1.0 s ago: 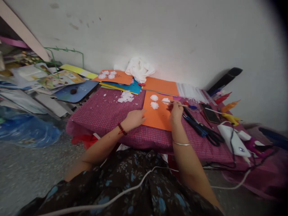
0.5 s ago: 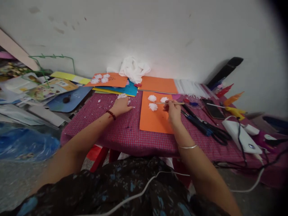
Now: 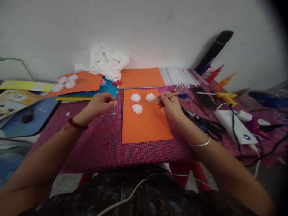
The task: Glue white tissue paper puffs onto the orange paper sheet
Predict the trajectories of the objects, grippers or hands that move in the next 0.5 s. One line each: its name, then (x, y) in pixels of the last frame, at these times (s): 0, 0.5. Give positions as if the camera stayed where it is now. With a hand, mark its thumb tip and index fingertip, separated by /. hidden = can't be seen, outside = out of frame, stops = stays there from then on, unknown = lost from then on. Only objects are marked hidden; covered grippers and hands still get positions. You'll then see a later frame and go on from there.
left hand: (116, 103)/(114, 105) (142, 104)/(140, 107)

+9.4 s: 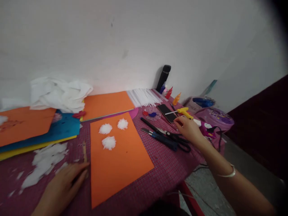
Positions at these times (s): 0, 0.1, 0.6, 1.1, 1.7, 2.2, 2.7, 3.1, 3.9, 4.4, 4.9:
thin wooden stick: (85, 157) (85, 157) (85, 157) (85, 157) (121, 137) (122, 136) (121, 136) (121, 136) (119, 141) stops
pile of white tissue pieces: (46, 161) (46, 161) (46, 161) (46, 161) (46, 161) (52, 159) (63, 166) (73, 174) (83, 190) (82, 185) (81, 186)
left hand: (86, 170)/(90, 166) (85, 171)/(90, 164) (93, 173)/(82, 183) (86, 171)/(80, 177) (64, 194)/(65, 191) (43, 171)/(35, 175) unknown
right hand: (176, 122)/(174, 124) (174, 127)/(172, 128) (153, 141)/(151, 142) (101, 159)/(100, 160) (114, 146)/(113, 146) (117, 143)/(117, 143) (116, 143)/(117, 145) (117, 142)/(115, 144) (114, 149)/(113, 150) stops

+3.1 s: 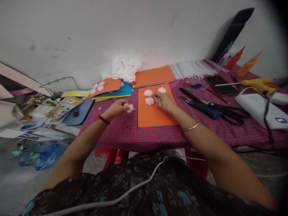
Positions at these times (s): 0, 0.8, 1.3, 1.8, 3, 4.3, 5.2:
thin wooden stick: (158, 97) (156, 100) (155, 101) (156, 101) (155, 100) (154, 100) (153, 103)
pile of white tissue pieces: (129, 108) (134, 116) stops
small white tissue square: hidden hidden hidden hidden hidden (125, 99) (137, 105)
left hand: (129, 109)/(128, 107) (129, 115)/(131, 114) (129, 118)/(128, 118) (123, 112)/(122, 114) (124, 105)/(121, 105) (125, 100)/(126, 100) (133, 107)/(134, 106)
right hand: (154, 98)/(153, 100) (152, 102)/(151, 104) (152, 104)/(152, 106) (153, 103)/(152, 105) (152, 103)/(152, 105) (152, 103)/(152, 105) (151, 107)/(150, 109)

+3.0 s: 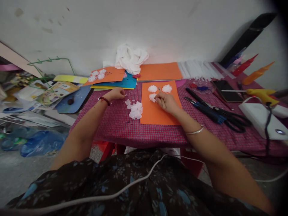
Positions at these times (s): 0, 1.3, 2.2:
small white tissue square: hidden (128, 92) (142, 100)
left hand: (126, 98)/(123, 98) (128, 93)/(129, 93) (137, 102)/(138, 101)

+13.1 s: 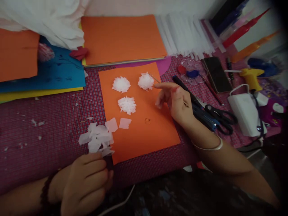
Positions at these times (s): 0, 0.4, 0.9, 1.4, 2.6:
thin wooden stick: (170, 91) (182, 90) (171, 96) (169, 96) (172, 102)
small white tissue square: (111, 125) (111, 125) (87, 88) (61, 48) (155, 110)
left hand: (107, 169)/(103, 194) (107, 124)/(99, 126) (96, 111)/(99, 113) (63, 54)/(62, 56) (155, 105)/(150, 104)
right hand: (175, 87)/(154, 88) (192, 76)/(159, 85) (185, 78)/(159, 94) (179, 82)/(158, 96) (161, 110)/(167, 108)

